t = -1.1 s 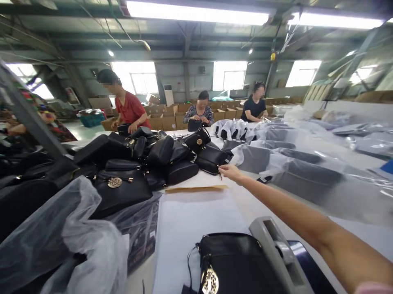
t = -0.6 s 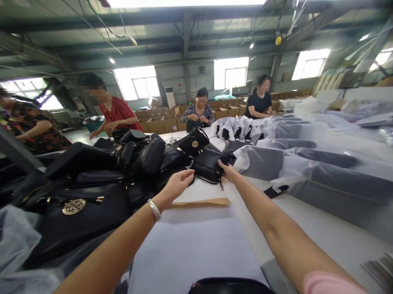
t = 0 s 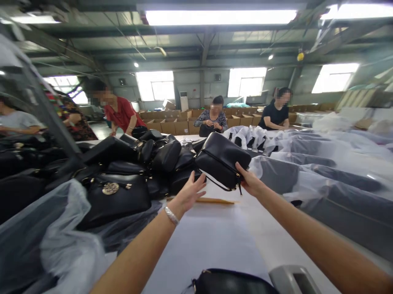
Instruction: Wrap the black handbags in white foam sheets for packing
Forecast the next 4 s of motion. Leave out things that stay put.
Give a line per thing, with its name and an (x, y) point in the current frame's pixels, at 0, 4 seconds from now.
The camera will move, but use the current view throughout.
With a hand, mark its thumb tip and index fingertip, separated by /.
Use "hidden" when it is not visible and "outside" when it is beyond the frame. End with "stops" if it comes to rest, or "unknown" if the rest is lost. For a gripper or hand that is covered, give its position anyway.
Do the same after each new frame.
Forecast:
black leather handbag: (223, 161) (151, 179)
left hand: (206, 173)/(200, 170) (208, 211)/(211, 207)
right hand: (234, 164)/(233, 168) (236, 157)/(237, 157)

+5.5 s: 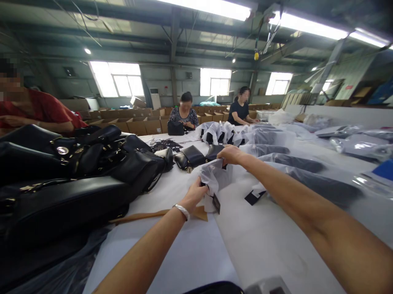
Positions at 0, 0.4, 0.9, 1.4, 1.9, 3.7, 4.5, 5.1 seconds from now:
handbag wrapped in white foam sheet: (214, 175) (234, 173) (237, 173) (237, 173) (258, 194) (241, 173) hidden hidden
left hand: (209, 189)/(210, 176) (215, 198)/(208, 183) (199, 210)/(197, 193) (186, 229)/(191, 216) outside unknown
right hand: (224, 165)/(221, 161) (247, 165)/(241, 160) (247, 171)/(235, 155) (255, 165)/(247, 162) outside (246, 160)/(244, 159) (196, 170)/(198, 161) unknown

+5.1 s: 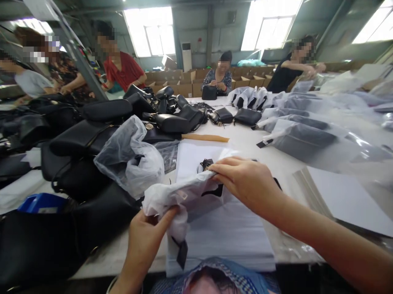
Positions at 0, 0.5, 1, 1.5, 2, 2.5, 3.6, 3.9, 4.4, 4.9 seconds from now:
handbag wrapped in white foam sheet: (187, 196) (197, 237) (236, 264) (234, 249) (236, 246) (242, 244) (235, 235) (233, 228) (231, 223) (234, 231)
piece of clear tape: hidden hidden hidden hidden hidden hidden hidden (277, 192) (271, 201) (280, 219)
left hand: (174, 206)/(168, 199) (178, 230)/(173, 222) (224, 252)/(222, 220) (212, 230)/(216, 211) (216, 228)/(214, 229) (215, 226)/(213, 229) (214, 226)/(213, 226) (211, 224)/(211, 224) (212, 223)/(212, 225) (213, 224)/(212, 227)
right hand: (213, 174)/(210, 172) (221, 209)/(217, 201) (228, 246)/(231, 212) (227, 229)/(225, 226) (231, 225)/(228, 221) (241, 222)/(237, 221) (272, 193)/(269, 192) (282, 199)/(278, 197) (273, 205)/(269, 208) (283, 222)/(280, 220)

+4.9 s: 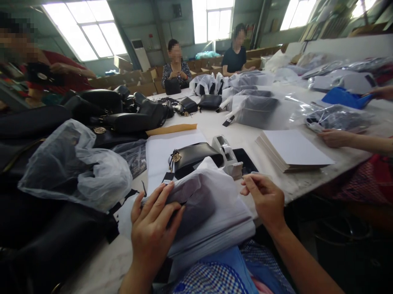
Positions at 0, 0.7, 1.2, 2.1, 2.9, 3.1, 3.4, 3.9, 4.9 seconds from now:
handbag wrapped in white foam sheet: (187, 201) (178, 207) (177, 207) (177, 206) (177, 205) (179, 208) (179, 204) (181, 202) (179, 208)
piece of clear tape: (242, 178) (185, 198) (188, 203) (188, 202) (185, 200) hidden hidden hidden hidden
piece of clear tape: hidden hidden hidden hidden hidden hidden hidden (236, 166) (214, 218)
left hand: (180, 206)/(180, 209) (179, 211)/(180, 214) (177, 211)/(178, 214) (177, 210)/(178, 214) (177, 206)/(178, 210) (177, 207)/(177, 210) (177, 206)/(177, 209) (177, 206)/(177, 208) (175, 218)/(171, 198)
right hand: (244, 180)/(243, 180) (187, 197)/(193, 208) (188, 201)/(192, 209) (190, 202)/(202, 205) (233, 181)/(239, 181) (238, 158)/(241, 156) (232, 156)/(231, 160) (239, 169)/(237, 171) (220, 218)/(216, 213)

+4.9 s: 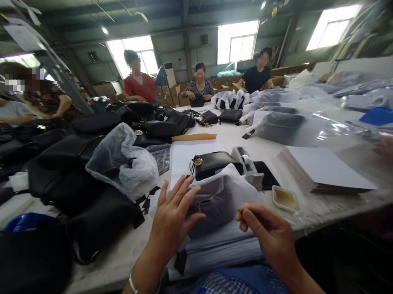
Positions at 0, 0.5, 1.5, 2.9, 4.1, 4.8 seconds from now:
piece of clear tape: (238, 212) (203, 209) (199, 210) (205, 215) (211, 222) hidden
left hand: (202, 209)/(200, 190) (192, 209)/(195, 193) (191, 212)/(197, 200) (193, 214)/(200, 204) (193, 211)/(198, 202) (205, 208)/(200, 179)
right hand: (244, 213)/(240, 209) (205, 209)/(203, 213) (202, 209)/(199, 214) (206, 216)/(206, 219) (211, 223)/(214, 236) (248, 213)/(246, 216)

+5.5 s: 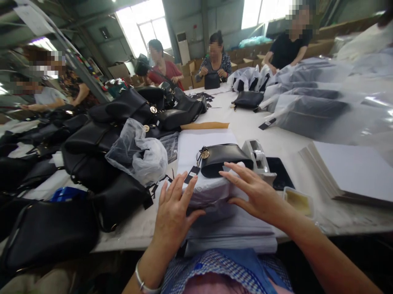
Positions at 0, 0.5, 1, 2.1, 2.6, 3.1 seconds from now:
handbag wrapped in white foam sheet: (208, 196) (202, 194) (233, 141) (304, 129) stops
black handbag with gold charm and tag: (225, 158) (225, 158) (225, 158) (225, 158) (225, 161) (225, 166)
right hand: (232, 198)/(223, 174) (231, 195)/(219, 175) (286, 121)/(274, 109) (291, 131)/(284, 128) (219, 143)/(226, 145) (214, 151)/(220, 151)

